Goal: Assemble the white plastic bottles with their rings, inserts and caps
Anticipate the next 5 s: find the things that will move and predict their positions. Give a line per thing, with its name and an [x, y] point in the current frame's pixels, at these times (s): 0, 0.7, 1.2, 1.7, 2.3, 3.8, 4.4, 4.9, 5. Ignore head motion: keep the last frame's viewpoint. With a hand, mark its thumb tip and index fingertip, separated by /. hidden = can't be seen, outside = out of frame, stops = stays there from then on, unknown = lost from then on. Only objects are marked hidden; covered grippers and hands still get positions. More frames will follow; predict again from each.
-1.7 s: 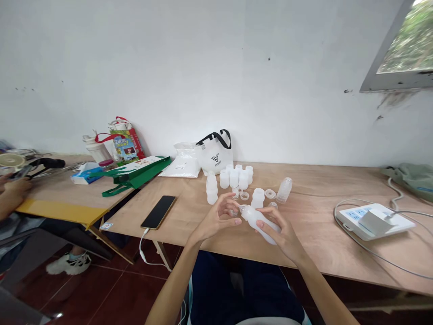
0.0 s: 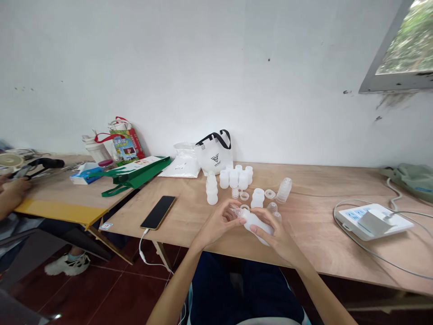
white plastic baby bottle with teat: [258, 226] [276, 212] [258, 221] [273, 213] [258, 222] [203, 205] [211, 203] stops
clear dome cap: hidden hidden hidden [233, 204] [237, 209] [201, 190] [211, 189] stops
left hand: [247, 221]/[243, 207] [245, 215]/[242, 205] [250, 227]/[247, 217] [230, 200]/[227, 197] [242, 209]/[241, 204] [206, 196]/[201, 186] [215, 200]/[205, 187] [247, 226]/[244, 226] [248, 225]/[245, 225]
right hand: [250, 226]/[248, 212] [271, 215]/[271, 208] [253, 226]/[251, 216] [267, 216]/[265, 205] [253, 227]/[255, 215] [265, 211]/[262, 215] [266, 214]/[268, 223] [259, 222]/[259, 225] [259, 223]/[258, 225]

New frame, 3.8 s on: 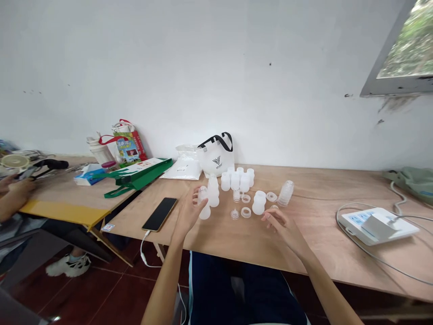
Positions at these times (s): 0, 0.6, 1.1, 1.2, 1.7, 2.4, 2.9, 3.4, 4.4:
clear dome cap: [202, 192] [212, 191] [211, 193] [211, 193] [211, 193] [211, 193] [212, 192] [196, 192] hidden
left hand: [208, 198]/[202, 188] [217, 202]/[206, 189] [249, 229]/[245, 229] [249, 228]/[247, 228] [249, 227]/[247, 228] [248, 230]/[247, 229] [217, 204]/[203, 190] [202, 201]/[195, 192] unknown
right hand: [266, 214]/[264, 218] [267, 217]/[270, 227] [261, 225]/[260, 228] stops

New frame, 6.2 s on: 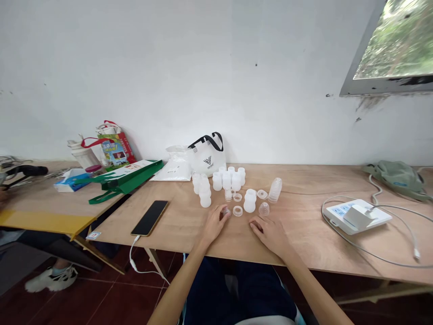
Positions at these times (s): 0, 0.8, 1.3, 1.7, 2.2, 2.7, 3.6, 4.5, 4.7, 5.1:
clear silicone teat insert: [226, 212] [226, 211] [226, 211] [226, 213] [226, 213] [226, 213] [229, 210] [235, 216] stops
clear silicone teat insert: hidden hidden hidden [223, 204] [220, 191] [222, 201] stops
left hand: [228, 213]/[229, 209] [223, 213]/[228, 209] [222, 214]/[229, 210] [222, 207]/[226, 204] [220, 191]/[223, 189] [222, 202]/[224, 201] [233, 211]/[227, 207] [246, 222]/[237, 208] [247, 222]/[240, 211] [242, 214]/[238, 219]
right hand: [252, 223]/[251, 226] [241, 221]/[239, 210] [241, 221]/[240, 214] [242, 224]/[239, 214] [242, 224]/[238, 215] [242, 224]/[239, 216] [243, 223]/[242, 220] [244, 217]/[237, 213] [244, 216]/[236, 214] [240, 219]/[236, 213]

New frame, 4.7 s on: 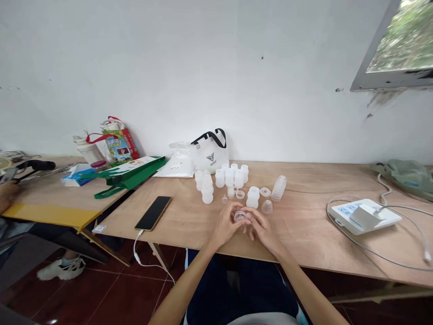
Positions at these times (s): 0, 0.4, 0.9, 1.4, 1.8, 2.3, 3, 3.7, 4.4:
translucent screw ring: [240, 216] [240, 214] [246, 214] [245, 215] [246, 216] [250, 216] [251, 219] [248, 217] [247, 214]
clear silicone teat insert: [239, 218] [240, 215] [246, 215] [245, 215] [246, 217] [250, 217] [251, 219] [248, 218] [247, 216]
left hand: [250, 219]/[243, 208] [245, 211]/[241, 216] [245, 212]/[245, 220] [244, 213]/[242, 223] [245, 216]/[243, 225] [247, 217]/[247, 224] [248, 223]/[245, 228] [244, 217]/[241, 225] [246, 215]/[243, 222]
right hand: [247, 214]/[239, 211] [243, 217]/[238, 210] [246, 213]/[245, 211] [245, 214]/[245, 215] [246, 214]/[244, 215] [249, 216]/[251, 217] [251, 221]/[252, 219] [246, 215]/[247, 217] [246, 215]/[247, 213]

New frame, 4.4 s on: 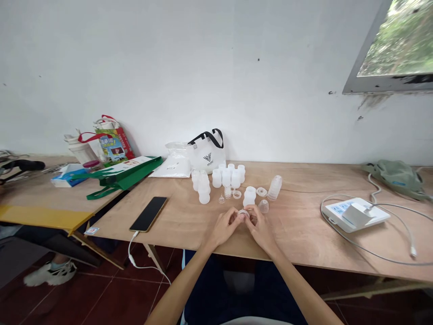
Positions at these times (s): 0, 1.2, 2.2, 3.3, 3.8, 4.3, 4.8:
white plastic bottle body: [250, 197] [249, 198] [249, 216] [251, 217] [251, 216] [230, 217] [236, 218]
translucent screw ring: [244, 214] [227, 204] [233, 208] [235, 207] [235, 209] [231, 206] [236, 208]
clear silicone teat insert: [244, 216] [225, 203] [228, 206] [230, 204] [229, 206] [231, 201] [236, 203]
left hand: [243, 215]/[240, 222] [231, 204]/[231, 198] [238, 213]/[233, 205] [237, 218]/[234, 196] [236, 215]/[233, 199] [235, 210]/[231, 201] [241, 219]/[238, 204]
right hand: [243, 215]/[244, 213] [245, 197]/[252, 190] [247, 218]/[243, 208] [244, 217]/[242, 209] [243, 218]/[241, 208] [267, 206]/[269, 196] [261, 210]/[263, 207]

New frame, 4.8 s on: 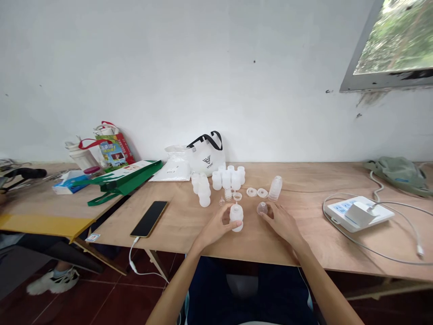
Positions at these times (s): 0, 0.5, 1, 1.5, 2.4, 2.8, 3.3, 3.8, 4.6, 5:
white plastic bottle body: [237, 220] [237, 220] [252, 226] [265, 217] [252, 219] [250, 221] [186, 204] [189, 199] [191, 192] [194, 191]
translucent screw ring: [236, 210] [237, 211] [252, 215] [264, 205] [241, 213] [239, 213] [182, 193] [187, 191] [190, 187] [193, 185]
clear silicone teat insert: [236, 206] [237, 207] [253, 211] [264, 200] [236, 212] [234, 211] [180, 189] [187, 187] hidden hidden
clear dome cap: [262, 209] [254, 212] [254, 212] [254, 212] [234, 212] [232, 210] [179, 188] [187, 186] [189, 183] [192, 181]
left hand: [242, 222]/[238, 206] [241, 218]/[239, 205] [254, 235]/[245, 226] [245, 227]/[245, 218] [238, 213]/[235, 210] [237, 215]/[237, 204] [183, 189]/[175, 179] [189, 200]/[180, 185] [194, 201]/[191, 202] [195, 203]/[194, 199]
right hand: [262, 212]/[264, 208] [255, 214]/[255, 210] [257, 229]/[251, 211] [257, 214]/[258, 205] [250, 221]/[246, 212] [240, 229]/[243, 216] [252, 213]/[249, 206] [253, 214]/[250, 213] [252, 216]/[250, 216] [252, 217]/[249, 217]

